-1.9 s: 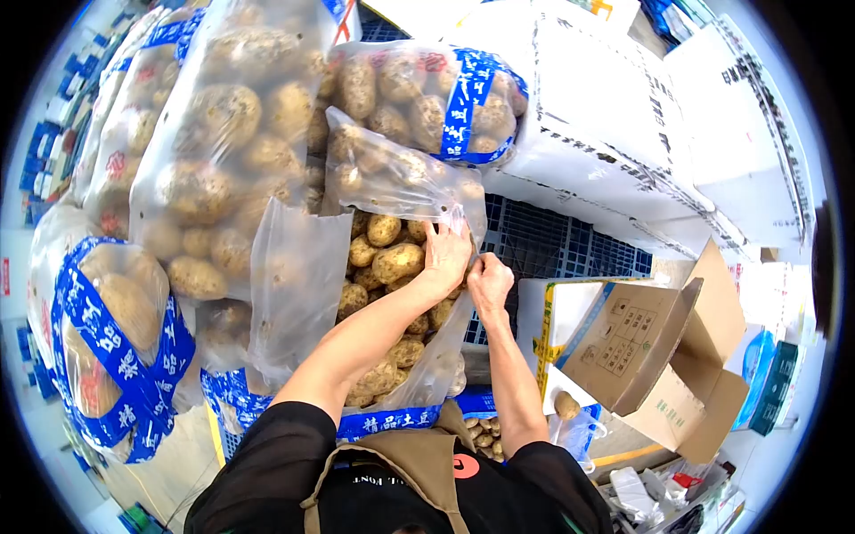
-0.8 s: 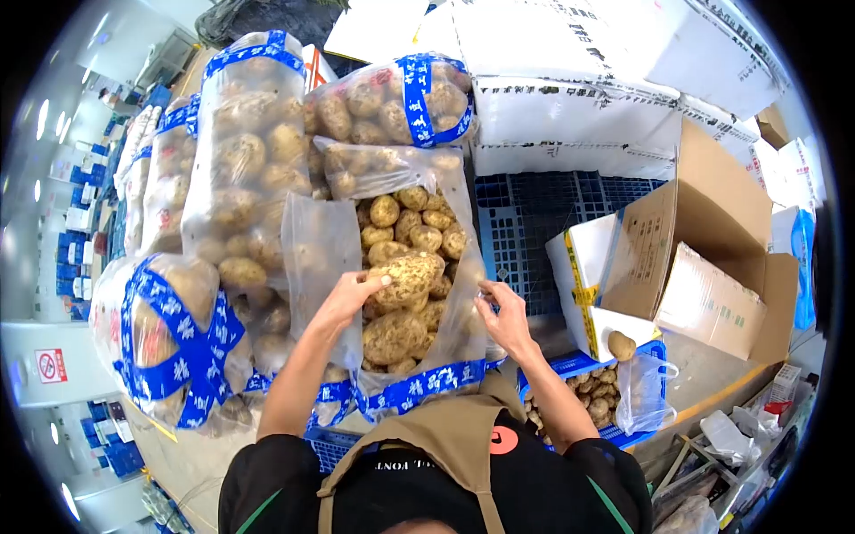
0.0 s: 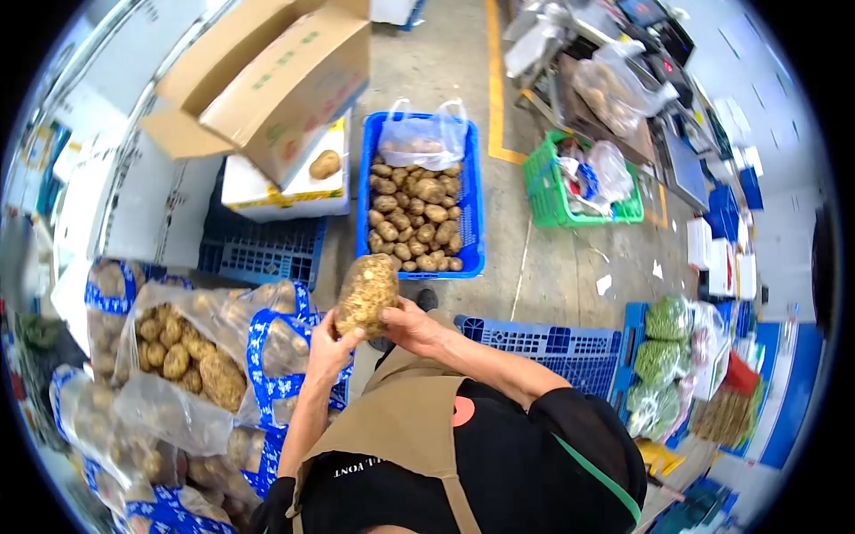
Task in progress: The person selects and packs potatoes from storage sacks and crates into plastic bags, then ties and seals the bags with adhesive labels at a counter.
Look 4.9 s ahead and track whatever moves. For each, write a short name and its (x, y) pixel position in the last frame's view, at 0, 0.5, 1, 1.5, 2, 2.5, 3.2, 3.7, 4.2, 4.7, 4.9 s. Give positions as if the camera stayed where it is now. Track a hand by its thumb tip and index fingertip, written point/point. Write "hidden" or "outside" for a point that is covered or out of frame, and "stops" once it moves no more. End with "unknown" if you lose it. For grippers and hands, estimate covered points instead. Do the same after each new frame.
large muddy oblong potato: (366, 295) (543, 254) (614, 204) (642, 164) (660, 87) (630, 95) (634, 104) (630, 96) (617, 91) stops
large muddy oval potato: hidden hidden hidden hidden hidden (620, 71) (620, 67) (632, 60) (641, 49) (659, 48) (658, 48)
clear plastic bag of large potatoes: (615, 91) (615, 91) (615, 91) (615, 91) (623, 83) (623, 86) (628, 76) (628, 76) (616, 83) stops
left hand: (363, 329)/(352, 305) (381, 269)/(377, 265) (521, 252)/(505, 242) (586, 152)/(577, 145) (640, 70)/(641, 71) (621, 63)/(623, 57) (607, 78)/(611, 79) (620, 72)/(628, 71) (635, 63)/(630, 56) (649, 55)/(644, 55) (654, 48)/(649, 52)
right hand: (382, 312)/(364, 294) (580, 269)/(547, 243) (653, 209)/(626, 193) (668, 166)/(650, 155) (676, 86)/(666, 82) (641, 88)/(637, 92) (641, 96)/(637, 103) (637, 89)/(632, 96) (619, 89)/(622, 101) (635, 65)/(633, 68) (650, 71)/(642, 70)

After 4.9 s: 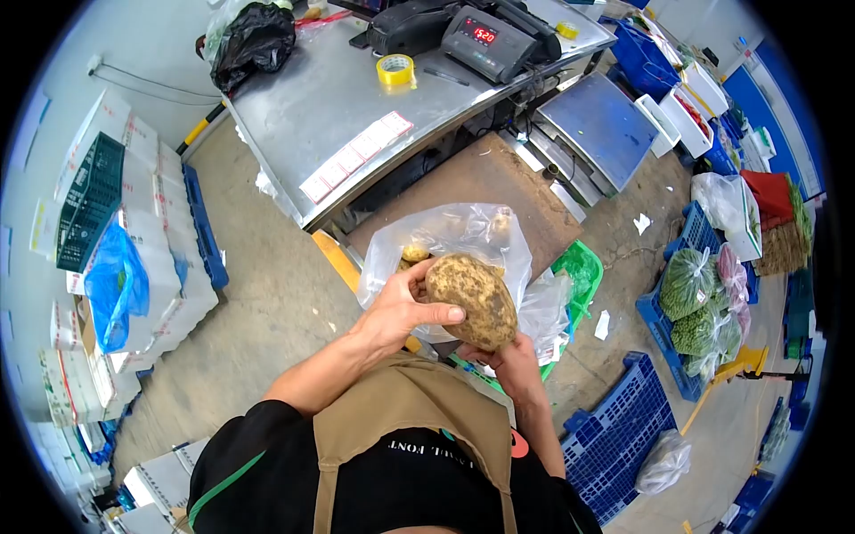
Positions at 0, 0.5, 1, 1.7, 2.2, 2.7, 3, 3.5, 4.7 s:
large muddy oval potato: (472, 302) (509, 366) (437, 483) hidden hidden hidden hidden hidden hidden
clear plastic bag of large potatoes: (445, 254) (445, 254) (453, 265) (447, 266) (470, 279) (450, 254) (468, 275) (461, 271) (472, 283)
left hand: (461, 316)/(456, 266) (478, 377)/(492, 323) (468, 367)/(467, 362) (386, 290)/(372, 280) (436, 219)/(471, 212) (474, 258)/(480, 248) (408, 220)/(403, 221) (428, 184)/(434, 189) (452, 208)/(451, 211)
right hand: (493, 331)/(475, 321) (504, 386)/(502, 352) (440, 485)/(439, 476) (484, 318)/(504, 310) (584, 261)/(548, 279) (502, 191)/(451, 207) (537, 258)/(524, 270) (517, 251)/(517, 274) (430, 320)/(435, 315)

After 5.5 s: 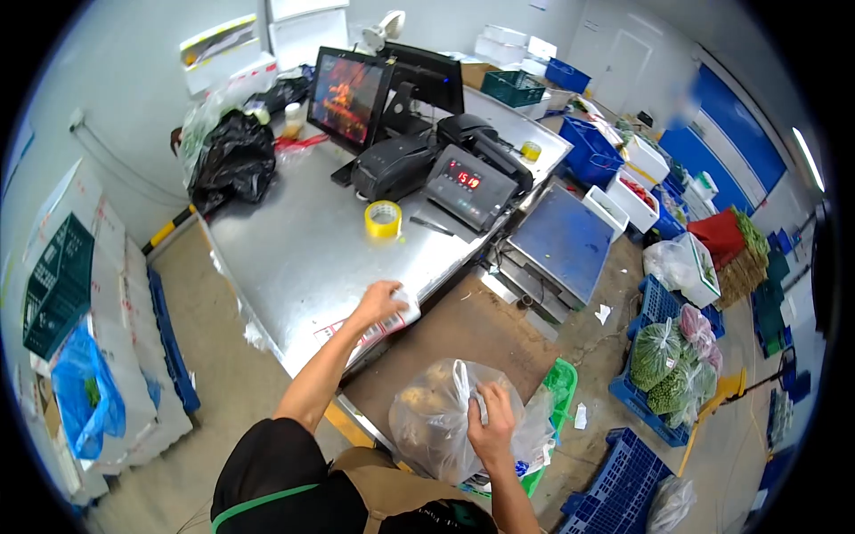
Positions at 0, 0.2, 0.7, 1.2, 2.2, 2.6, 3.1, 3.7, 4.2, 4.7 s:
clear plastic bag of large potatoes: (452, 417) (455, 425) (455, 425) (455, 425) (464, 419) (467, 424) (494, 442) outside outside outside
strip of red-bordered labels: (373, 324) (424, 382) (432, 410) (401, 418) (407, 485) (388, 518) (395, 515) (449, 530) outside (651, 516)
single red-bordered sticker: hidden hidden (484, 404) (485, 407) (487, 412) (487, 412) (500, 420) hidden hidden hidden
left hand: (403, 305)/(399, 291) (457, 375)/(467, 361) (459, 408)/(471, 395) (423, 410)/(429, 401) (422, 478)/(420, 468) (401, 514)/(399, 502) (405, 509)/(405, 498) (456, 523)/(459, 509) outside (663, 506)/(660, 503)
right hand: (475, 401)/(481, 387) (477, 372)/(486, 359) (499, 399)/(496, 400) (540, 424)/(543, 423) (446, 397)/(462, 370) (453, 417)/(457, 406) (490, 416)/(475, 429) outside outside outside

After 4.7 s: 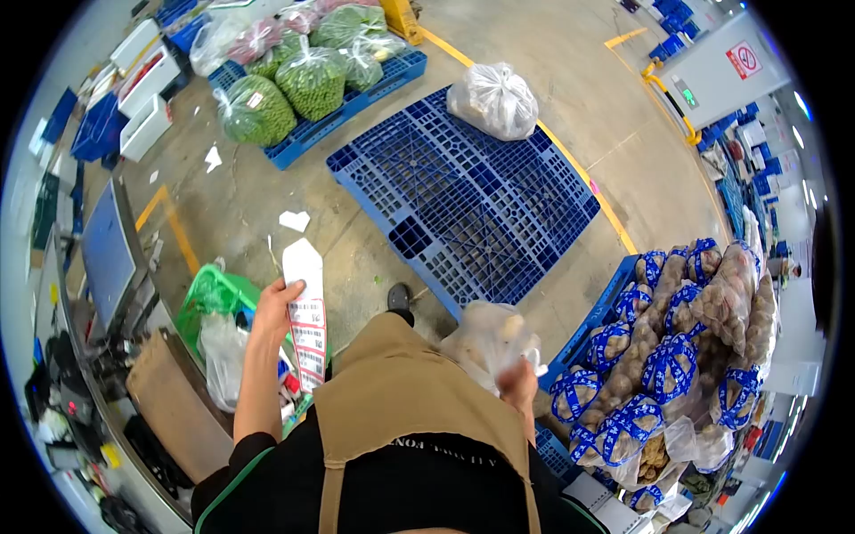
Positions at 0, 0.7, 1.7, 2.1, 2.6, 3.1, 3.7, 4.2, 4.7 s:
clear plastic bag of large potatoes: (489, 347) (554, 227) (549, 154) (554, 172) stops
strip of red-bordered labels: (306, 315) (384, 180) (493, 94) (454, 137) (299, 419) (303, 503) (236, 492) (174, 515) (178, 517)
left hand: (300, 284)/(303, 278) (384, 158)/(381, 161) (475, 78)/(473, 84) (420, 126)/(423, 134) (291, 440)/(289, 422) (330, 503)/(330, 492) (352, 521)/(354, 515) (381, 511)/(372, 507) (411, 516)/(408, 513)
right hand: (527, 355)/(521, 376) (587, 200)/(588, 209) (569, 135)/(569, 146) (500, 106)/(491, 106) (287, 408)/(291, 411) (273, 501)/(275, 501) (211, 495)/(216, 493) (157, 519)/(159, 517) (167, 520)/(161, 514)

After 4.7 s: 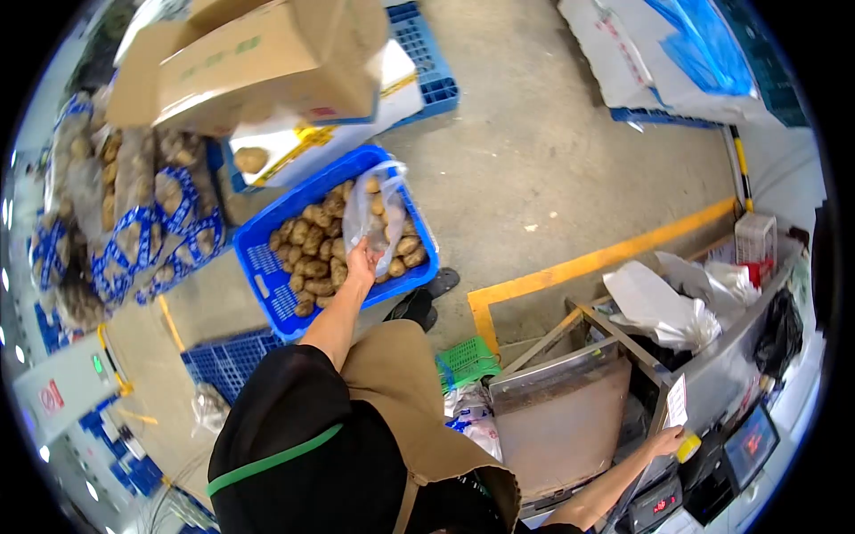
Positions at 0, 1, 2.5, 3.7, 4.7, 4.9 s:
clear plastic bag of small potatoes: (374, 218) (358, 364) (315, 338) (305, 339) (296, 343) (294, 344)
small round potato: hidden hidden hidden hidden (317, 302) (297, 304)
left hand: (363, 238)/(371, 235) (307, 384)/(319, 382) (313, 349)/(323, 340) (307, 353)/(314, 341) (300, 355)/(310, 341) (298, 354)/(309, 340)
right hand: (682, 426)/(683, 428) (403, 363)/(394, 335) (329, 341)/(322, 322) (305, 284)/(302, 266) (322, 304)/(312, 297) (300, 312)/(295, 295)

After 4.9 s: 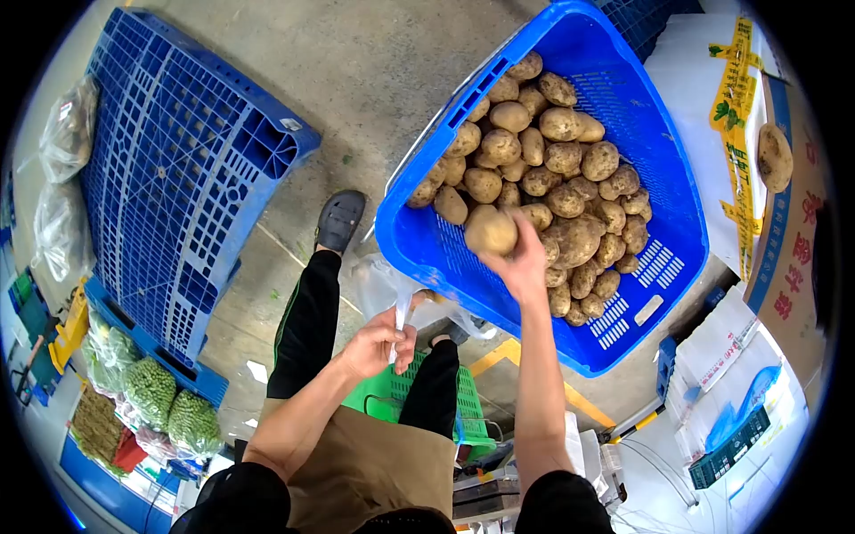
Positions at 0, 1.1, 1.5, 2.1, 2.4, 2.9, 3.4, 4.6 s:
clear plastic bag of small potatoes: (407, 300) (392, 286) (393, 280) (391, 290) (406, 290) (472, 327) stops
small oval potato: (500, 147) (500, 147) (496, 149) (437, 343) hidden hidden hidden hidden
small brown potato: hidden hidden hidden (560, 298) (560, 298) (560, 298) (590, 310) hidden
left hand: (402, 336)/(422, 301) (391, 321)/(418, 290) (390, 316)/(413, 286) (372, 335)/(414, 303) (381, 343)/(416, 310) (412, 349)/(445, 323) (420, 351)/(450, 320) (424, 346)/(452, 315)
right hand: (480, 253)/(504, 212) (466, 356)/(470, 305) (482, 160)/(510, 129) (467, 352)/(447, 315) (420, 288)/(426, 279) (579, 325)/(585, 318) (580, 328)/(605, 306) (555, 352)/(572, 314)

